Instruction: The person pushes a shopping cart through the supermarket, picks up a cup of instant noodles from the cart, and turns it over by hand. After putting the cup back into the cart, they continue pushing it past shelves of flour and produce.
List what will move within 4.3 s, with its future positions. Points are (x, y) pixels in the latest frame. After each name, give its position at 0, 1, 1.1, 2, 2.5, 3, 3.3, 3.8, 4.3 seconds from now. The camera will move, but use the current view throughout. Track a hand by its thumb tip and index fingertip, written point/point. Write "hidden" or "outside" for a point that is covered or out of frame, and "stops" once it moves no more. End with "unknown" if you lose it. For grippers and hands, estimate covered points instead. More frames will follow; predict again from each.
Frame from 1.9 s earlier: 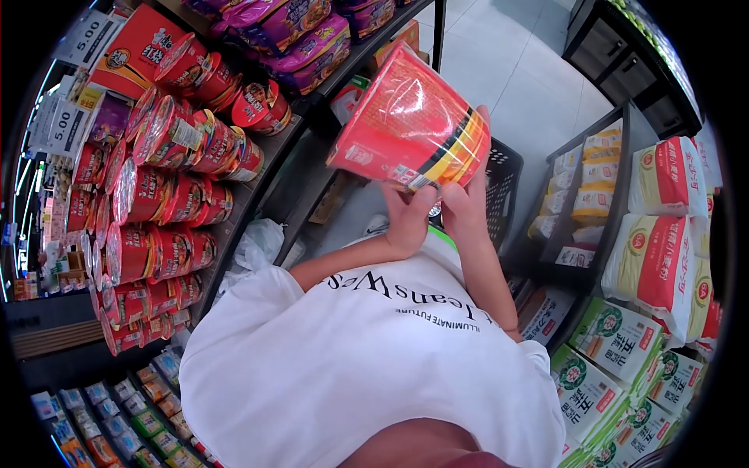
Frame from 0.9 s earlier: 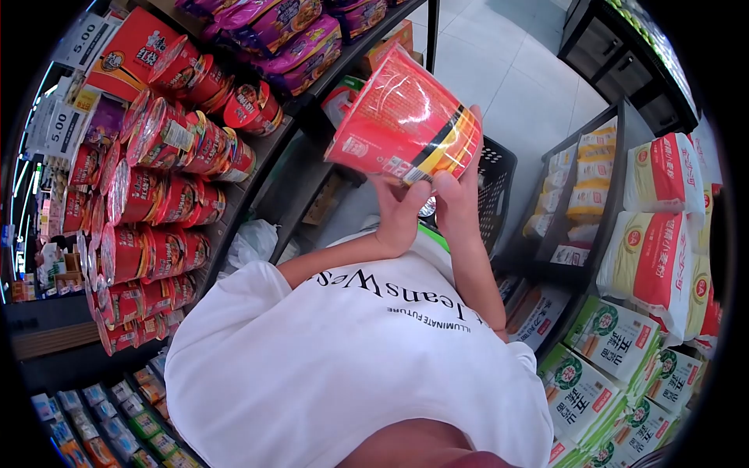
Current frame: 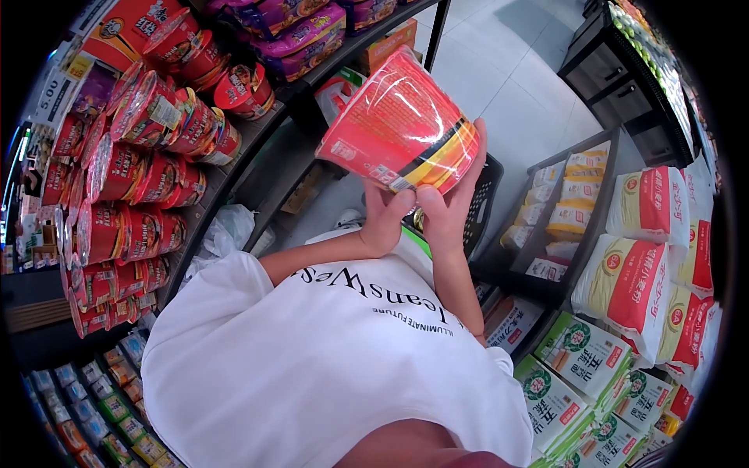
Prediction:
left hand: (407, 192)/(386, 148) (408, 191)/(387, 146) (409, 190)/(388, 145) (409, 184)/(387, 142) (407, 184)/(383, 141) (405, 187)/(380, 144) (405, 187)/(377, 143) (406, 184)/(377, 142) (401, 181)/(369, 139)
right hand: (427, 185)/(476, 122) (421, 183)/(476, 123) (421, 181)/(476, 122) (421, 170)/(473, 117) unknown

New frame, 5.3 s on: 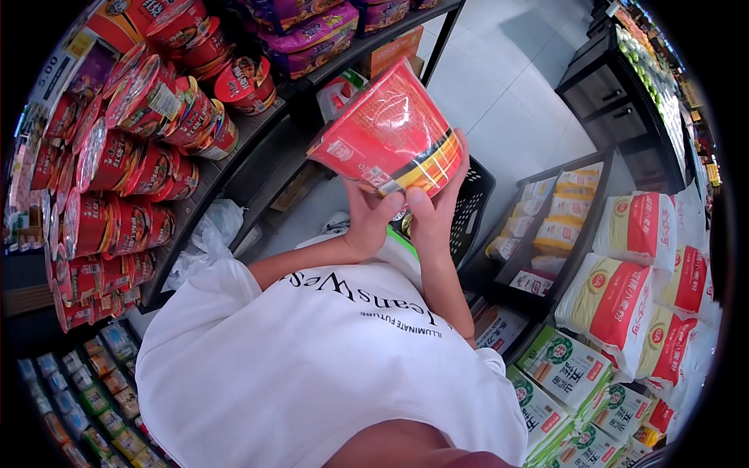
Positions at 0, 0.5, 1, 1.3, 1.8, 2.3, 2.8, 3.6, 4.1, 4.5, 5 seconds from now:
red instant noodle cup: (389, 136) (389, 137) (388, 142) (389, 141) (390, 139) (381, 131) (350, 142) (348, 120) (329, 143) (334, 148) (335, 150)
left hand: (397, 198)/(362, 148) (395, 197)/(358, 143) (378, 198)/(357, 145) (381, 199)/(358, 145) (382, 197)/(356, 142) (374, 210)/(350, 132) (334, 175)/(272, 128) (333, 193)/(316, 142) (266, 134)/(306, 94) (275, 144)/(311, 98) (276, 146)/(313, 101)

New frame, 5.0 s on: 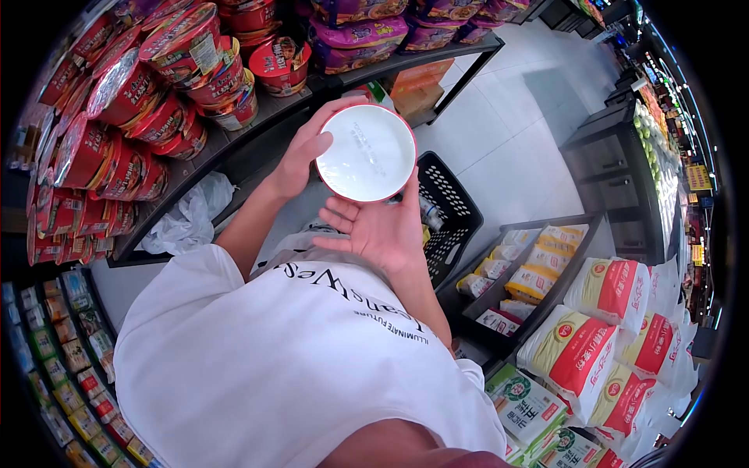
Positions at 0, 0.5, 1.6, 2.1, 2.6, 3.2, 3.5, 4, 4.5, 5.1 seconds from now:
red instant noodle cup: (366, 153) (365, 141) (282, 20) (279, 35) stops
black shopping cart with green handle: (431, 220) (431, 220) (431, 220) (431, 220) (436, 153) (428, 186) (425, 188) (423, 200) (415, 213) (430, 206)
left hand: (327, 131)/(363, 100) (320, 115)/(350, 93) (290, 35)/(252, 17) (314, 133)/(307, 101) (362, 224)/(366, 220) (344, 229)/(354, 227) (357, 205)/(373, 197) (361, 217)/(372, 209) (359, 218)/(368, 214) (394, 224)/(400, 209)
right hand: (417, 169)/(336, 176) (409, 158)/(338, 168) (287, 45)/(307, 14) (337, 135)/(357, 118) (379, 241)/(378, 254) (384, 292)/(384, 304) (392, 293)/(398, 287) (389, 272)/(389, 278) (385, 268)/(384, 278) (390, 269)/(395, 265)

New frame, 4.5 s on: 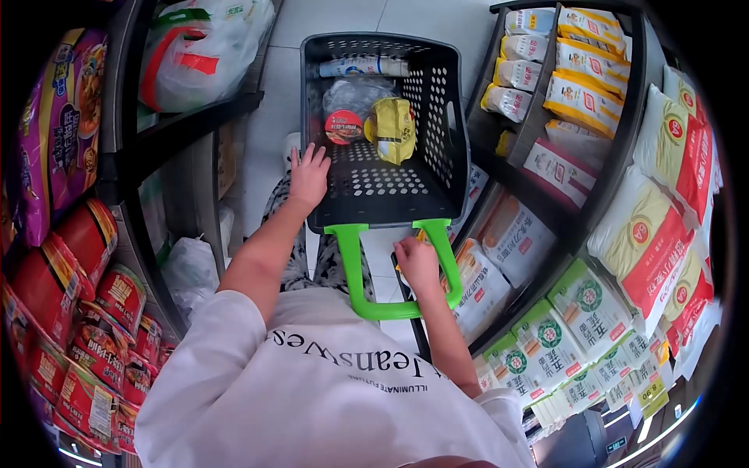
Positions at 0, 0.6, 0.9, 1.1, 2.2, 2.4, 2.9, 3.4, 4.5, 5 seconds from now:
black shopping cart with green handle: (382, 135) (396, 132) (398, 114) (403, 95) outside outside hidden hidden hidden hidden
left hand: (320, 174)/(326, 159) (365, 193)/(357, 154) (409, 305)/(405, 223) (391, 265)/(411, 226) (412, 13)/outside outside outside unknown
right hand: (394, 242)/(399, 250) (400, 240)/(402, 225) (408, 187)/(411, 168) (427, 155)/(435, 136) (455, 8)/outside (459, 11)/outside outside unknown

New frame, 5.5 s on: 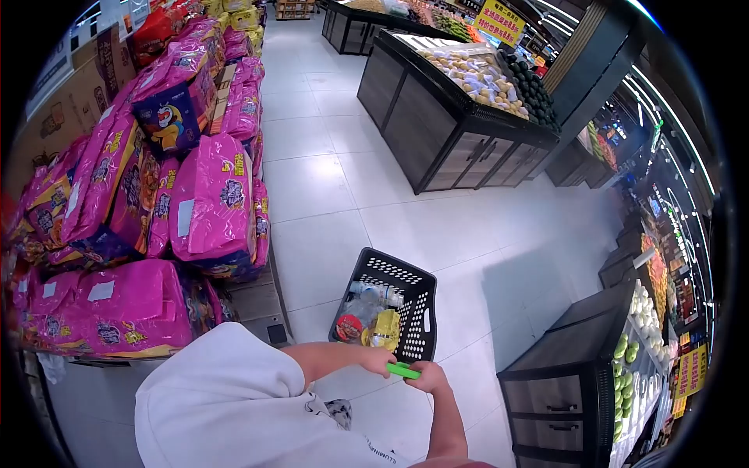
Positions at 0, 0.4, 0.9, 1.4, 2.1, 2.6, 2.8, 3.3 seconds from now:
black shopping cart with green handle: (385, 309) (391, 280) (400, 251) (395, 231) (380, 198) (361, 168) (354, 160) (340, 142)
left hand: (384, 379)/(391, 369) (407, 344)/(411, 333) (428, 302)/(425, 291) (429, 274)/(423, 265) (408, 237)/(403, 230) (385, 201)/(381, 197) (378, 191)/(375, 187) (362, 164)/(357, 161)
right hand: (405, 381)/(411, 371) (426, 343)/(428, 334) (446, 296)/(443, 287) (445, 267)/(441, 260) (425, 227)/(421, 223) (401, 196)/(398, 193) (393, 185)/(391, 182) (375, 161)/(373, 159)

